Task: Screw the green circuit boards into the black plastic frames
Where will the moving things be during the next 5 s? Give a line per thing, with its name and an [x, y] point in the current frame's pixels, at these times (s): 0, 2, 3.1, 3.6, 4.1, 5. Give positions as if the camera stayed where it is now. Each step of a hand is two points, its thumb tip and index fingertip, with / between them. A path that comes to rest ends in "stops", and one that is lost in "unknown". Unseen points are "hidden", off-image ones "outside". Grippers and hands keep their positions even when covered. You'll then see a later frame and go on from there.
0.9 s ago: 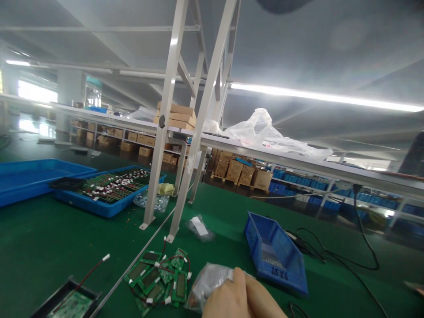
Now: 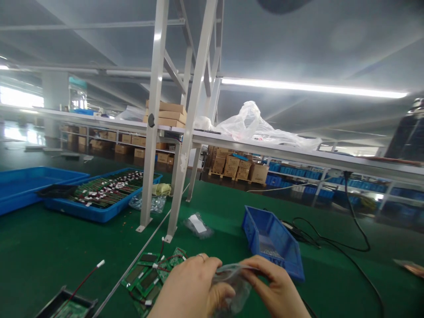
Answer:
clear plastic screw bag: [232, 288] [328, 264] stops
right hand: [239, 269]/[236, 275] [326, 292]/[327, 317] outside outside outside outside

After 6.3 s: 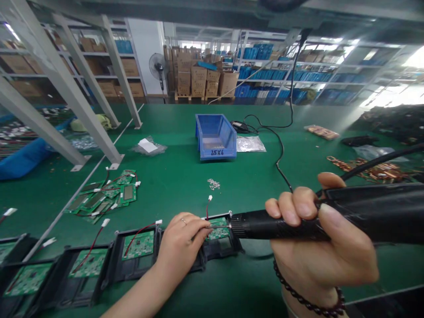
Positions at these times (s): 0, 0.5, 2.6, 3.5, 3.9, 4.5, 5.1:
black electric screwdriver: [338, 217] [342, 211] [353, 203] [333, 166] [243, 159] hidden [351, 236]
left hand: [211, 226]/[211, 227] [210, 226]/[211, 224] [218, 231]/[219, 222] [217, 236]/[217, 223] [215, 224]/[216, 214] [216, 221]/[215, 214] [218, 225]/[219, 221]
right hand: [325, 206]/[329, 178] [318, 204]/[324, 178] [279, 203]/[291, 184] [272, 171]/[279, 153] [230, 158]/[238, 149] [294, 216]/[317, 188] [298, 219]/[314, 189]

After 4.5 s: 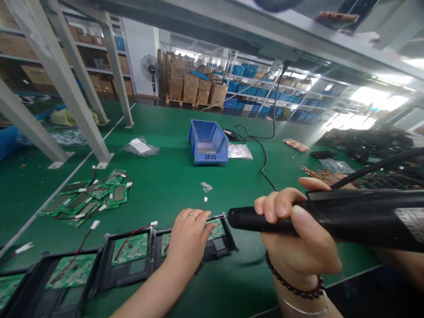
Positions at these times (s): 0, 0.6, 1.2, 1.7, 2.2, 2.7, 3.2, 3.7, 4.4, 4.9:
black electric screwdriver: [338, 216] [335, 216] [289, 228] [272, 215] [268, 203] [249, 166] [258, 170] [315, 193] [325, 213] [310, 208]
left hand: [211, 222]/[210, 215] [214, 226]/[214, 221] [221, 254]/[227, 240] unknown
right hand: [290, 207]/[307, 184] [292, 209]/[303, 186] [234, 224]/[244, 200] [217, 220]/[224, 203] [225, 219]/[228, 189] [227, 166]/[234, 156] [233, 169]/[240, 158] [272, 190]/[279, 171] [273, 212]/[281, 190] [263, 208]/[270, 191]

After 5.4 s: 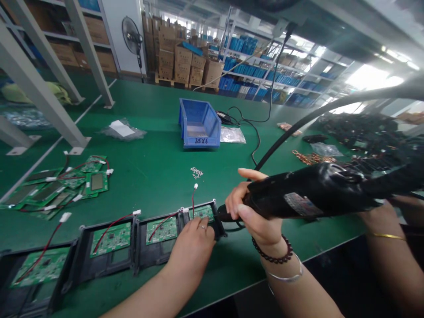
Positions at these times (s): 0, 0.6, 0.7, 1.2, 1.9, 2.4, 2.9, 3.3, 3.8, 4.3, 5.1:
black electric screwdriver: [291, 196] [307, 168] [314, 161] [260, 159] [263, 157] [320, 209] [311, 207] [322, 213] [301, 201] [292, 211] [224, 193]
black frame with green circuit board: [205, 222] [246, 195] [256, 187] [267, 179] stops
black frame with green circuit board: [160, 239] [197, 222] [199, 221] [200, 223] [197, 226] [198, 228] [199, 226] [201, 224] [203, 223] [203, 224] [206, 219]
left hand: [207, 237]/[209, 234] [192, 255]/[200, 244] [180, 246]/[192, 231] [195, 241]/[201, 244] [187, 216]/[191, 211] [192, 217]/[195, 216] [194, 218]/[193, 221] [196, 227]/[197, 213] [190, 225]/[197, 219] [189, 224]/[197, 218] [199, 217]/[201, 207]
right hand: [232, 203]/[240, 172] [275, 168]/[283, 156] [285, 160]/[292, 151] [238, 154]/[249, 143] [230, 155]/[241, 142] [291, 205]/[294, 168] [292, 210]/[293, 170] [260, 208]/[274, 178] [246, 201]/[255, 179] [232, 216]/[239, 190] [212, 198]/[211, 187]

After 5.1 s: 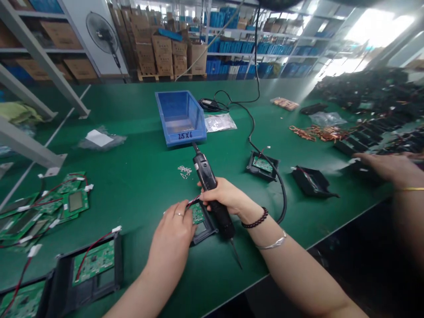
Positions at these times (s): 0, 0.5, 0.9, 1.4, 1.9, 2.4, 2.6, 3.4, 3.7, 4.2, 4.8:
black electric screwdriver: [212, 192] [209, 200] [209, 199] [209, 200] [209, 201] [236, 174] [320, 172] [267, 187] [263, 184] [249, 189] [254, 177]
right hand: [199, 199]/[198, 186] [198, 207]/[194, 196] [198, 208]/[195, 198] [198, 208]/[198, 200] [198, 209]/[197, 199] [221, 181]/[218, 165] [266, 181]/[282, 147] [208, 198]/[218, 170] [207, 195]/[215, 170] [193, 201]/[199, 185] [199, 193]/[206, 167]

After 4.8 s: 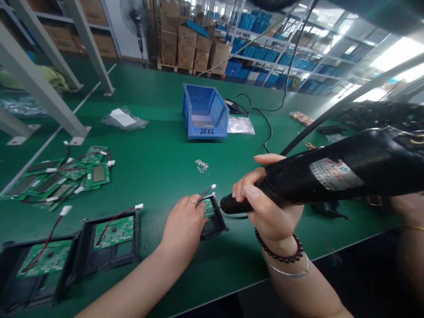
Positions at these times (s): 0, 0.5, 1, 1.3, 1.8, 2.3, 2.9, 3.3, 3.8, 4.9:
black electric screwdriver: [315, 177] [311, 177] [311, 180] [298, 187] [357, 139] [243, 138] hidden hidden [279, 192] [253, 133]
black frame with green circuit board: [210, 217] [210, 217] [209, 217] [209, 217] [206, 217] [204, 219] [205, 220] [204, 221] [201, 218] [202, 216]
left hand: [202, 218]/[203, 208] [202, 218]/[203, 207] [203, 218]/[203, 207] [202, 214]/[205, 207] [200, 219]/[202, 205] [199, 209]/[200, 214] [198, 204]/[202, 205] [200, 206]/[201, 198] [209, 233]/[215, 228] [207, 234]/[215, 230]
right hand: [242, 184]/[257, 161] [242, 185]/[257, 163] [239, 188]/[253, 165] [227, 194]/[235, 179] [273, 155]/[289, 125] [218, 139]/[229, 128] [297, 184]/[321, 141] [278, 191]/[300, 147] [208, 203]/[219, 169] [228, 133]/[239, 121]

